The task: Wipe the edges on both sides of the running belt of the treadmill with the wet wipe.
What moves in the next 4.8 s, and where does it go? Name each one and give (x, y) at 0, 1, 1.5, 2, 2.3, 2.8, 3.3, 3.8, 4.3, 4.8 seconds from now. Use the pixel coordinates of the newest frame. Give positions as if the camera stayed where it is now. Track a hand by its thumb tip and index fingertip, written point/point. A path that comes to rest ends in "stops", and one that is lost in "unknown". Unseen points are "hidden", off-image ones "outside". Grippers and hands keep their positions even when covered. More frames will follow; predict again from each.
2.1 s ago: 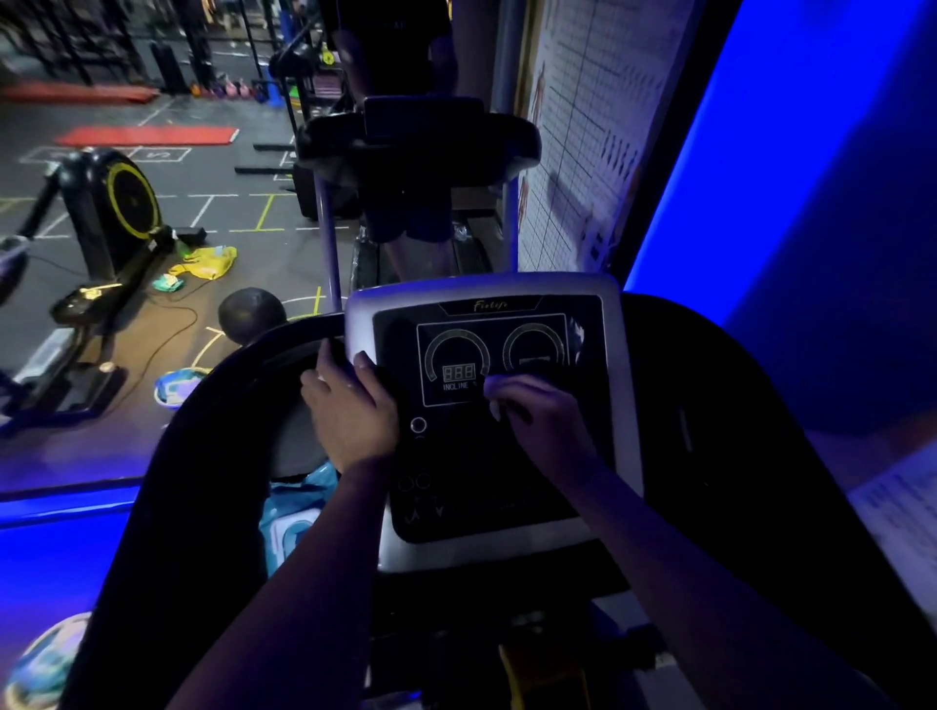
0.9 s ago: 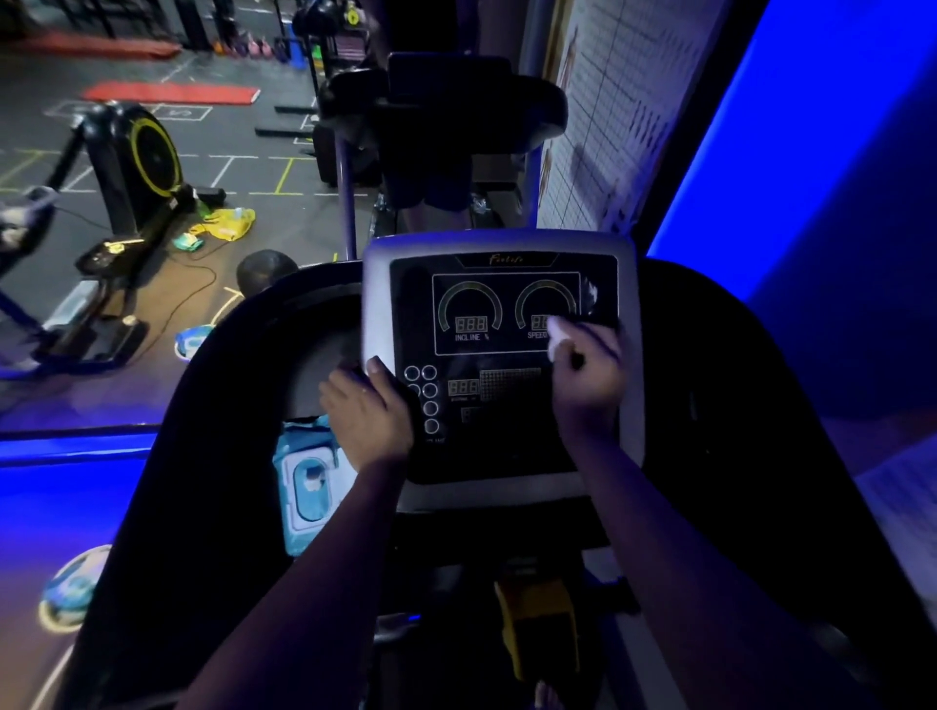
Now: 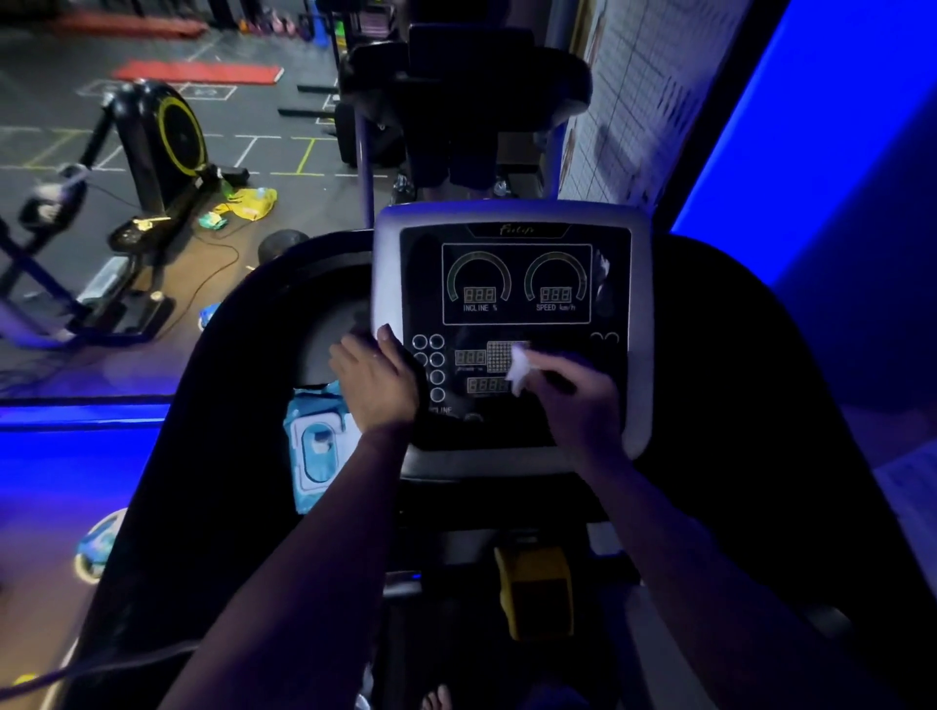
crumpled white wet wipe: (518, 367) (555, 323) (609, 238) (630, 219) (605, 247) (581, 326) (589, 268) (598, 258) (615, 295) (587, 332)
left hand: (379, 330)/(369, 343) (454, 391)/(448, 387) (529, 377)/(519, 331) (540, 358)/(520, 297) (539, 368)/(543, 308) (535, 389)/(541, 322) (549, 391)/(533, 327) (542, 392)/(533, 329) (539, 394)/(537, 328) (549, 392)/(541, 327)
right hand: (529, 379)/(522, 355) (568, 337)/(554, 313) (609, 253)/(607, 240) (635, 213)/(639, 210) (622, 243)/(610, 232) (594, 317)/(584, 317) (600, 272)/(585, 269) (611, 252)/(597, 241) (624, 302)/(621, 287) (591, 335)/(591, 328)

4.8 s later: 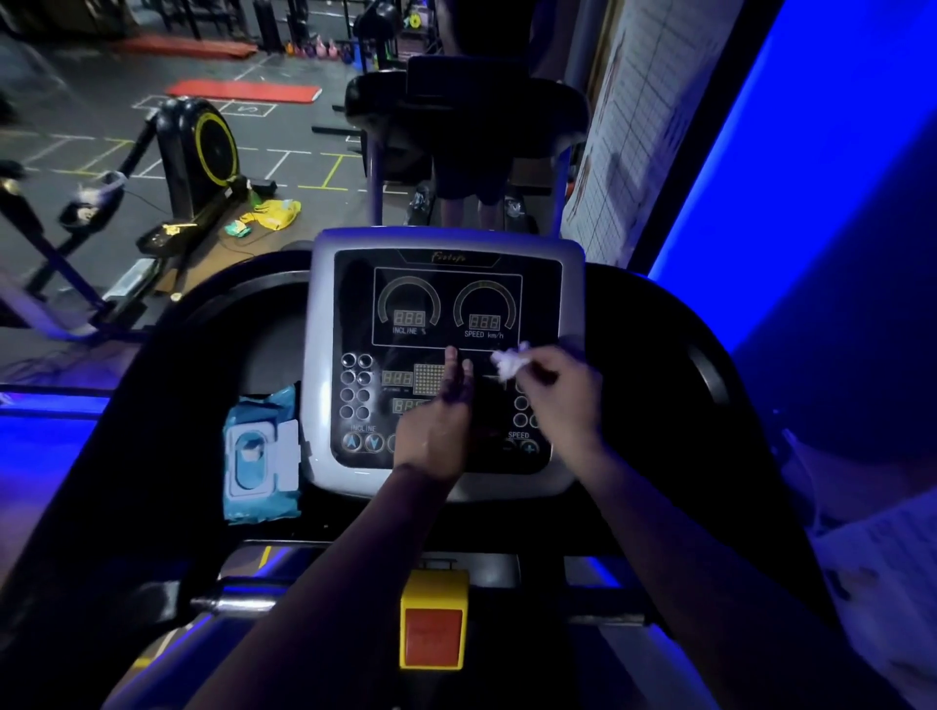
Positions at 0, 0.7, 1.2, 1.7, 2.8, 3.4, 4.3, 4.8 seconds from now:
crumpled white wet wipe: (508, 362) (496, 380) (477, 406) (444, 446) (504, 413) (442, 413) (388, 457) (533, 687)
left hand: (473, 418)/(469, 354) (415, 457)/(394, 447) (393, 508)/(376, 495) (386, 515)/(375, 497) (377, 519)/(367, 500) (369, 507)/(364, 501) (369, 512)/(362, 504) (394, 598)/(404, 581)
right hand: (511, 365)/(512, 358) (505, 391)/(498, 375) (486, 420)/(479, 408) (452, 458)/(454, 447) (504, 420)/(506, 399) (446, 418)/(442, 405) (405, 450)/(396, 456) (538, 709)/(528, 687)

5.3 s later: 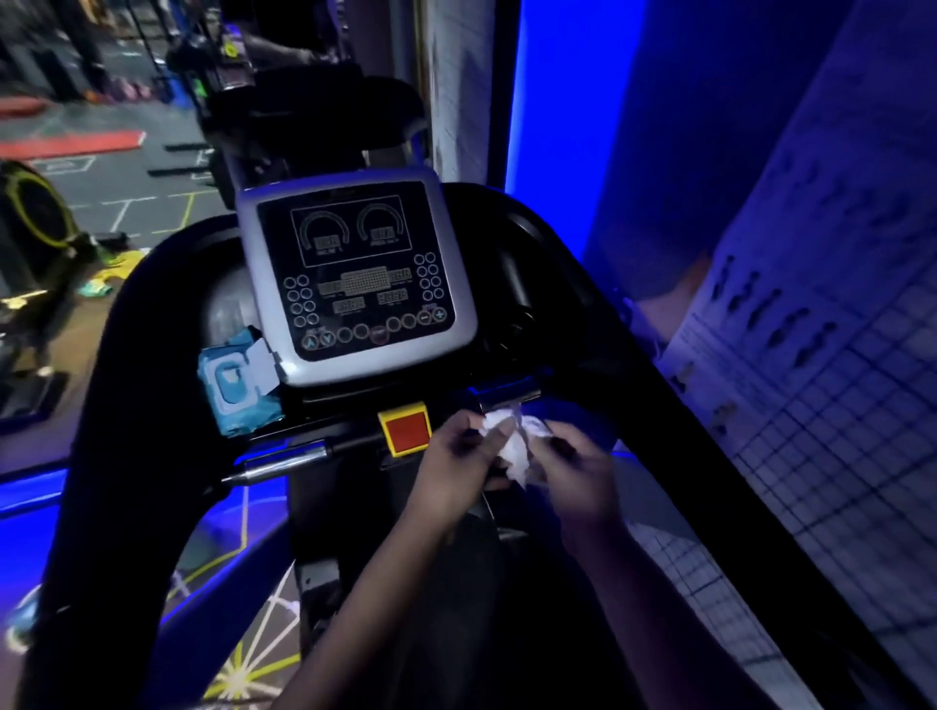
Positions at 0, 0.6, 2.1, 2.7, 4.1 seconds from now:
teal wet wipe pack: (239, 384) (239, 384) outside outside (561, 497)
crumpled white wet wipe: (511, 441) (385, 441) (26, 512) hidden hidden
left hand: (507, 428)/(501, 440) (398, 453)/(366, 419) outside outside (586, 504)/(548, 484)
right hand: (528, 432)/(525, 430) (384, 434)/(379, 429) (24, 504)/(9, 498) outside (587, 479)/(584, 483)

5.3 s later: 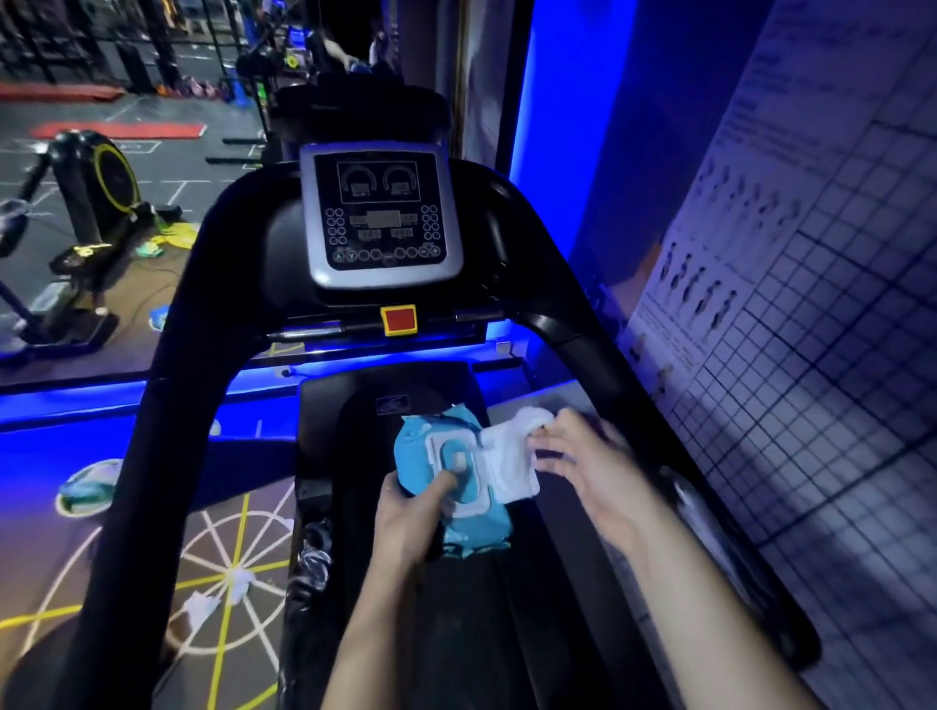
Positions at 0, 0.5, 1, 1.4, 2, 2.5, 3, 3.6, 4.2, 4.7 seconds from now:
teal wet wipe pack: (454, 479) (486, 502) (561, 546) (618, 588) (656, 588) (671, 597) (578, 565) (588, 570) (591, 509) (576, 505)
white wet wipe: (520, 439) (518, 469) (583, 518) (626, 546) (681, 561) (701, 573) (704, 566) (791, 631) (671, 463) (671, 471)
left hand: (464, 475)/(438, 474) (473, 489)/(450, 452) (553, 530)/(562, 529) (633, 541)/(621, 578) (642, 534)/(664, 562) (659, 548)/(670, 571) (564, 531)/(569, 554) (573, 531)/(578, 555) (574, 489)/(581, 509) (564, 484)/(569, 504)
right hand: (556, 416)/(536, 420) (562, 422)/(539, 433) (592, 488)/(578, 495) (625, 540)/(634, 535) (741, 549)/(717, 542) (755, 545)/(760, 554) (811, 582)/(780, 545) (790, 614)/(787, 639) (690, 490)/(666, 460) (686, 497)/(689, 466)

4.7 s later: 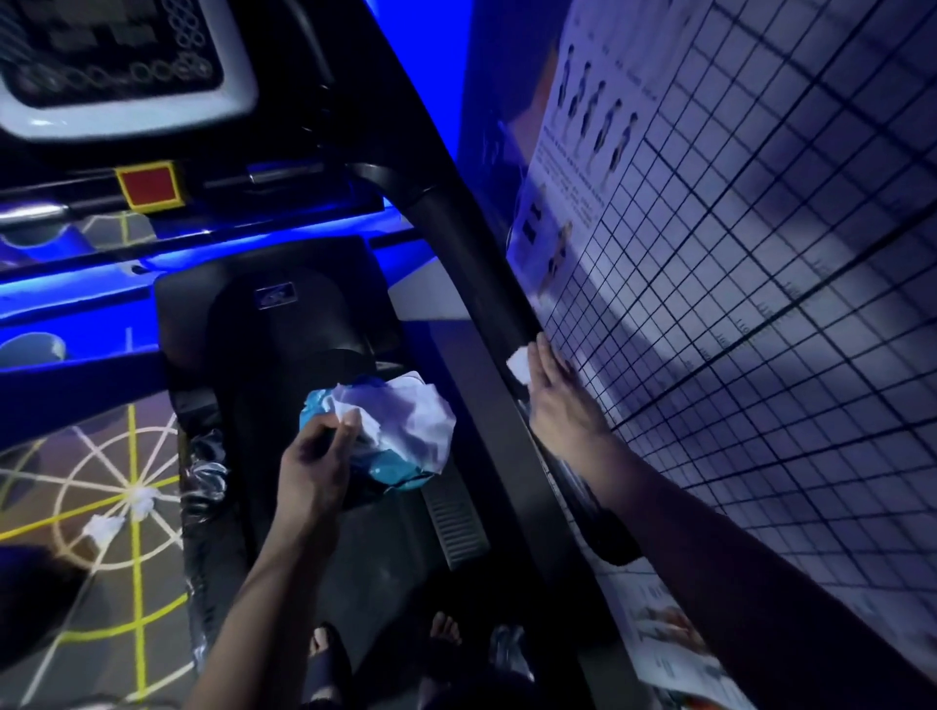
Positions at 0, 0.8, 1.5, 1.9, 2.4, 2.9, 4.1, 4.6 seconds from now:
teal wet wipe pack: (372, 435) (414, 462) (418, 435) (413, 450) (356, 478) (380, 482) (415, 494) (435, 491)
white wet wipe: (523, 365) (542, 385) (570, 403) (557, 425) (543, 402) (573, 436) (598, 490) (603, 479)
left hand: (354, 411)/(363, 435) (395, 436)/(400, 460) (388, 439)/(395, 429) (390, 439)/(317, 415) (336, 475)/(279, 464) (355, 478)/(296, 462) (398, 479)/(336, 455) (420, 478)/(357, 450)
right hand: (535, 394)/(546, 355) (560, 422)/(551, 375) (540, 466)/(545, 409) (570, 458)/(569, 403) (545, 420)/(563, 371) (592, 465)/(573, 440) (614, 496)/(594, 499) (617, 491)/(605, 485)

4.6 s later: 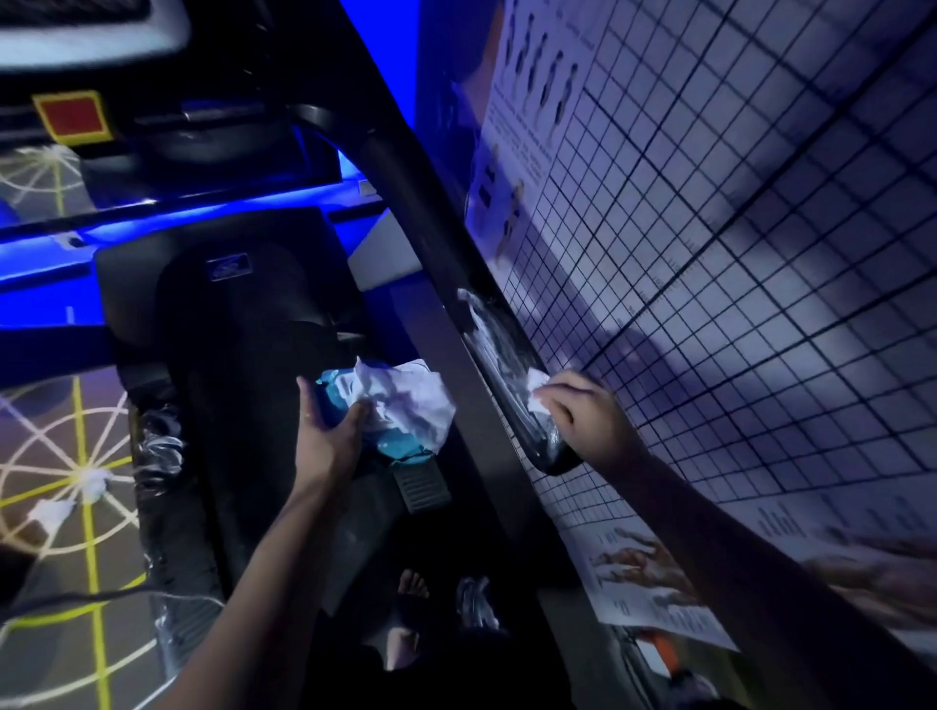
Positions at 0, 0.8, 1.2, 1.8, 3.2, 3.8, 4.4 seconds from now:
teal wet wipe pack: (381, 411) (374, 413) (369, 414) (345, 403) (343, 417) (360, 416) (362, 419)
white wet wipe: (539, 391) (544, 438) (503, 360) (457, 281) (484, 386) (513, 436) (459, 331)
left hand: (365, 396)/(302, 376) (356, 401)/(292, 386) (346, 402)/(289, 389) (321, 395)/(250, 388) (321, 408)/(261, 415) (340, 404)/(285, 405) (344, 407)/(285, 415)
right hand: (551, 400)/(541, 397) (560, 453)/(551, 452) (514, 372)/(508, 366) (461, 273)/(459, 275) (478, 377)/(478, 384) (535, 457)/(525, 456) (472, 334)/(460, 334)

